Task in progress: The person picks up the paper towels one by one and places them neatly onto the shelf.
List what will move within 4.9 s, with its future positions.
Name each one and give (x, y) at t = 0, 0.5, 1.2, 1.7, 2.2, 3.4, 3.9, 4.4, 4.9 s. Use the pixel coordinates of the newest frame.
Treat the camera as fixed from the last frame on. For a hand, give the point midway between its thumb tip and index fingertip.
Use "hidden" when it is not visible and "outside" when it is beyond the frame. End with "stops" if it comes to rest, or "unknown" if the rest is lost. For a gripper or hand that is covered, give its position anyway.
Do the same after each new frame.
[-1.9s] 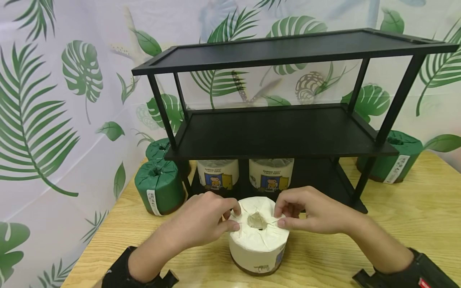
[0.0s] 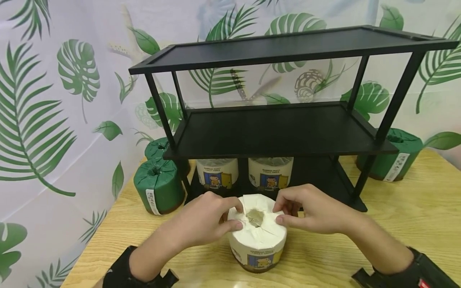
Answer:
white wrapped paper roll: (257, 234) (258, 234) (256, 234) (257, 236) (279, 224) (314, 179) (314, 171) stops
left hand: (249, 215) (246, 207) (178, 141) (187, 146) (185, 144) (185, 145) (184, 146) (171, 154) (165, 162)
right hand: (280, 211) (280, 209) (262, 224) (260, 221) (281, 205) (314, 166) (321, 161) (317, 168) (281, 201)

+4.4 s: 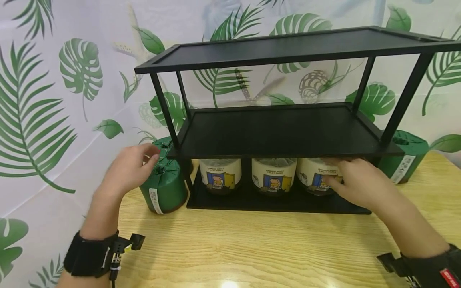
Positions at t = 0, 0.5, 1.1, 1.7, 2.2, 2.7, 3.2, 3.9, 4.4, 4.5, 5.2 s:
green wrapped paper roll: (164, 186) (162, 186) (152, 198) (173, 223) (216, 234) (255, 242) (256, 243) (258, 237) stops
left hand: (174, 154) (169, 162) (160, 174) (180, 193) (217, 208) (249, 214) (252, 219) (256, 213) (252, 212) (253, 217) (254, 213)
right hand: (321, 169) (284, 203) (276, 215) (242, 211) (237, 207) (269, 212) (271, 212) (274, 213) (274, 201) (273, 202) (276, 210)

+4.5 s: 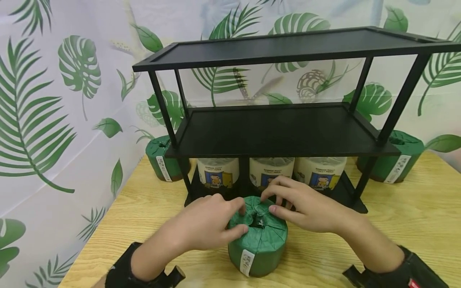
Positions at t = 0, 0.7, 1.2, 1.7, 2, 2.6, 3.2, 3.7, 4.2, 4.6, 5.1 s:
right hand: (270, 201) (273, 209) (272, 210) (270, 200) (274, 205) (277, 200) (278, 209) (276, 200) (275, 207) (276, 205) (269, 208)

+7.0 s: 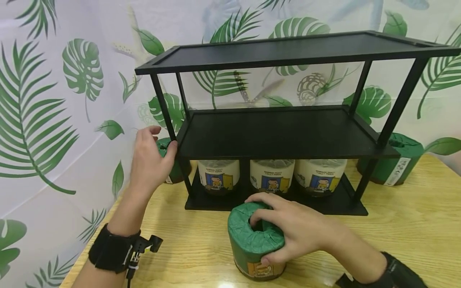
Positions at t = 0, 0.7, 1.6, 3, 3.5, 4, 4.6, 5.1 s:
green wrapped paper roll: (256, 241) (257, 240) (256, 241) (239, 184) (220, 126) (214, 124) (211, 113) (210, 112)
left hand: (182, 137) (190, 148) (190, 148) (190, 149) (189, 149) (189, 149) (189, 149) (172, 137)
right hand: (262, 235) (262, 234) (257, 223) (244, 165) (223, 110) (219, 109) (214, 102) (217, 111)

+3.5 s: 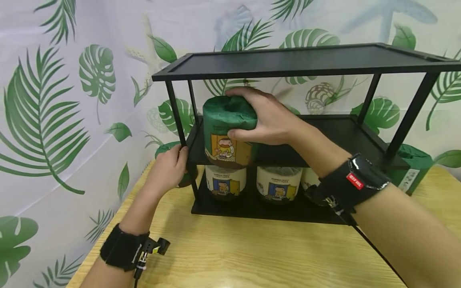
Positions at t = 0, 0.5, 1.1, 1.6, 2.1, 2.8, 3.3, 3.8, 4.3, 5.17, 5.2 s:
green wrapped paper roll: (230, 131) (224, 129) (220, 118) stops
green wrapped paper roll: (179, 166) (179, 166) (179, 166) (179, 166) (177, 164) (168, 180) (164, 214) (191, 236) (249, 233) (271, 234) (271, 235)
left hand: (198, 153) (198, 153) (198, 153) (182, 141) (183, 158) (178, 175) (170, 205) (197, 226) (251, 231) (276, 230) (276, 231)
right hand: (234, 116) (229, 115) (224, 108) (228, 117) (211, 190) (193, 189) (178, 197) (199, 219) (257, 218) (270, 205) (271, 204)

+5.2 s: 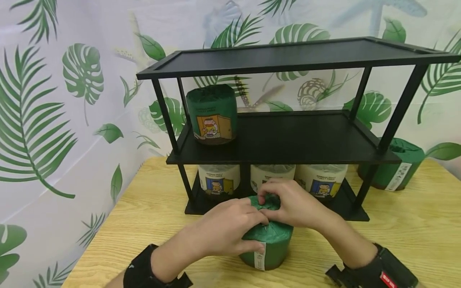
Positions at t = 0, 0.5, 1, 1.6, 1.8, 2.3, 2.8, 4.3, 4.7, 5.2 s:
green wrapped paper roll: (265, 234) (263, 233) (263, 233) (262, 230) (262, 230) (262, 230) (259, 231) stops
left hand: (270, 229) (259, 228) (269, 232) (259, 226) (264, 228) (270, 227) (259, 222) (261, 232) (251, 226) (232, 180)
right hand: (264, 203) (270, 203) (266, 197) (271, 201) (270, 198) (265, 196) (270, 196) (266, 199) (270, 203) (259, 195)

